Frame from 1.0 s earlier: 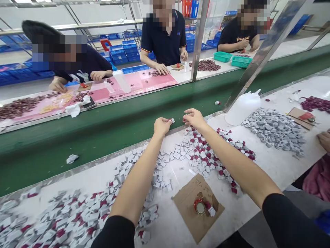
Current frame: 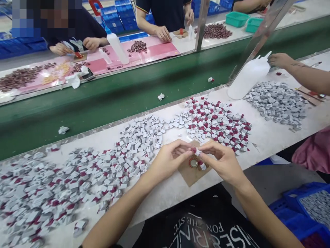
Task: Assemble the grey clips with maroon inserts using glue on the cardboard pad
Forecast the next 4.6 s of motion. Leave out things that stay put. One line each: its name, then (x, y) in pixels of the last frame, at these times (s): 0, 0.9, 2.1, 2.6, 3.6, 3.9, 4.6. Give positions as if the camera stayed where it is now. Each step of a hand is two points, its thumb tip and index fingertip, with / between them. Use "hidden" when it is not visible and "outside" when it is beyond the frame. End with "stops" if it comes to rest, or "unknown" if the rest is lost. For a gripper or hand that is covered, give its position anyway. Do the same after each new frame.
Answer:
grey clip with maroon insert: (196, 152) (197, 165) (213, 137) (205, 136) (158, 99) (160, 98) (165, 96)
grey clip with maroon insert: (211, 80) (211, 80) (211, 80) (211, 80) (187, 83) (181, 83) (185, 129)
left hand: (190, 151)/(191, 149) (175, 153)/(174, 150) (206, 138)/(202, 133) (205, 139)/(200, 136) (161, 104)/(157, 103) unknown
right hand: (198, 153)/(197, 152) (199, 165)/(198, 168) (213, 137)/(216, 137) (204, 139)/(208, 138) (159, 87)/(161, 88) (181, 83)/(185, 85) (188, 132)/(189, 130)

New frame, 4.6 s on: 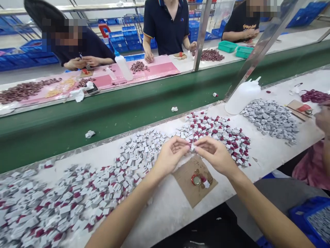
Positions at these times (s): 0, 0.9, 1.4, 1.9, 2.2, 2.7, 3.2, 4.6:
grey clip with maroon insert: (192, 147) (209, 180) (206, 180) (205, 180) (204, 180) (214, 158) (210, 155) (166, 117)
grey clip with maroon insert: (215, 94) (215, 94) (215, 94) (215, 94) (215, 94) (215, 94) (215, 94) (175, 111)
small grey clip: hidden (177, 160) (186, 167) (184, 166) (183, 166) (196, 158) (200, 154) hidden
left hand: (193, 147)/(189, 145) (177, 162)/(177, 160) (190, 165)/(185, 161) (188, 167)/(185, 171) (189, 170)/(184, 166) (202, 161)/(197, 158) (207, 156)/(201, 153) (167, 119)/(164, 118)
right hand: (194, 148)/(194, 146) (213, 181)/(211, 182) (210, 182)/(207, 183) (209, 183)/(205, 185) (207, 182)/(204, 184) (216, 157)/(216, 157) (211, 155)/(210, 154) (169, 106)/(174, 106)

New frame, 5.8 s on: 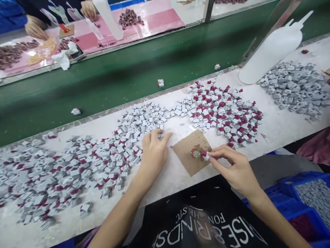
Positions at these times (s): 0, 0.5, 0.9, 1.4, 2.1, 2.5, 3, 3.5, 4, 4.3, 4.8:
grey clip with maroon insert: (205, 155) (201, 155) (201, 153) (211, 141) (212, 124) (203, 122) (157, 97) (177, 75) (156, 74) stops
grey clip with maroon insert: (217, 67) (217, 67) (217, 67) (217, 67) (217, 67) (217, 67) (207, 69) (197, 72) (196, 127) (195, 150) (202, 155)
small grey clip: hidden (173, 139) (176, 140) (179, 138) (197, 126) (193, 125) hidden hidden hidden hidden hidden
left hand: (162, 143)/(171, 135) (171, 141)/(173, 139) (174, 141)/(175, 141) (181, 141)/(181, 138) (203, 129)/(198, 126) (200, 129)/(195, 125) (160, 100)/(156, 99) (177, 76)/(176, 73) (197, 125)/(196, 124) (194, 147)/(196, 145) (162, 135)/(158, 132)
right hand: (209, 156)/(207, 158) (203, 158)/(202, 160) (204, 157)/(202, 161) (209, 143)/(208, 142) (206, 127)/(204, 125) (198, 128)/(193, 126) (164, 82)/(164, 78) (193, 73)/(199, 72) (200, 134)/(196, 134) (201, 155)/(198, 148) (207, 156)/(205, 158)

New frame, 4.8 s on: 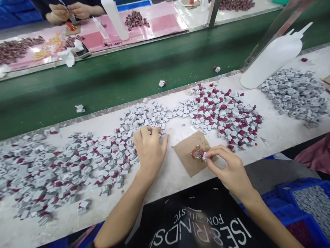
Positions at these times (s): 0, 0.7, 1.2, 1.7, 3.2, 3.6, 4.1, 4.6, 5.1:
grey clip with maroon insert: (203, 156) (202, 153) (203, 154) (207, 152) (214, 123) (129, 97) (152, 80) (168, 76) (161, 87)
grey clip with maroon insert: (217, 69) (217, 69) (217, 69) (217, 69) (217, 69) (217, 69) (168, 77) (213, 116) (207, 150)
small grey clip: hidden (176, 136) (176, 135) (182, 134) (198, 131) hidden hidden hidden hidden
left hand: (164, 135)/(160, 131) (173, 137)/(175, 136) (175, 137)/(176, 136) (180, 137)/(184, 133) (205, 138)/(200, 133) (151, 109)/(145, 108) (158, 88)/(155, 86) (171, 87)/(167, 81) (161, 136)/(159, 135)
right hand: (208, 157)/(206, 159) (204, 158)/(200, 158) (205, 159)/(200, 159) (206, 158)/(200, 158) (205, 132)/(204, 131) (163, 100)/(163, 96) (168, 89)/(170, 82) (214, 114)/(212, 114) (209, 152)/(207, 149)

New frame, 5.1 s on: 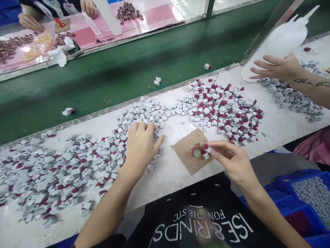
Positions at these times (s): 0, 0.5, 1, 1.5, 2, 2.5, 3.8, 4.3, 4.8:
grey clip with maroon insert: (207, 148) (203, 154) (201, 153) (201, 154) (212, 122) (208, 116) (147, 82) stops
grey clip with maroon insert: (207, 67) (207, 67) (207, 67) (207, 67) (207, 67) (207, 67) (161, 79) (201, 93) (203, 157)
small grey clip: hidden hidden hidden (173, 139) (193, 119) (197, 116) hidden hidden hidden
left hand: (160, 136)/(158, 134) (164, 135)/(164, 137) (174, 143)/(175, 146) (171, 141)/(173, 141) (201, 125)/(195, 117) (205, 120)/(199, 114) (148, 86)/(144, 83) (194, 84)/(194, 79) (205, 154)/(206, 154)
right hand: (209, 150)/(207, 146) (206, 156)/(202, 156) (204, 156)/(198, 155) (203, 155)/(196, 157) (213, 124)/(214, 119) (208, 119)/(211, 114) (153, 71)/(155, 71) (207, 86)/(205, 85) (204, 157)/(201, 153)

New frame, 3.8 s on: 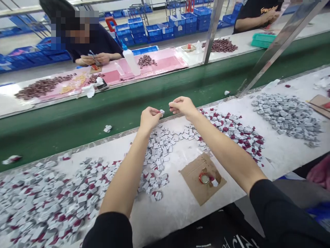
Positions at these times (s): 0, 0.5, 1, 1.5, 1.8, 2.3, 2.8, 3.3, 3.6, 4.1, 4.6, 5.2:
grey clip with maroon insert: (172, 108) (212, 121) (218, 186) (220, 189) (221, 187) (218, 183) (218, 186) (214, 185) (216, 185) (218, 162) (215, 163) (177, 151)
small grey clip: hidden hidden hidden hidden hidden hidden hidden (188, 174) (193, 173) (206, 160) (206, 160) (172, 152)
left hand: (162, 115)/(159, 113) (203, 117)/(203, 112) (218, 182)/(218, 182) (141, 156)/(144, 155) (115, 206)/(116, 207) (128, 196)/(123, 194) (162, 163)/(161, 165) (194, 178)/(189, 170) (198, 176)/(195, 172) (214, 164)/(210, 161) (213, 164)/(210, 160) (177, 155)/(175, 151)
right hand: (167, 104)/(169, 103) (214, 120)/(212, 118) (216, 185)/(214, 180) (224, 185)/(223, 184) (226, 187)/(227, 186) (222, 180)/(222, 180) (221, 185)/(217, 185) (216, 182)/(213, 184) (217, 182)/(214, 183) (220, 161)/(217, 159) (216, 162)/(215, 161) (182, 146)/(178, 144)

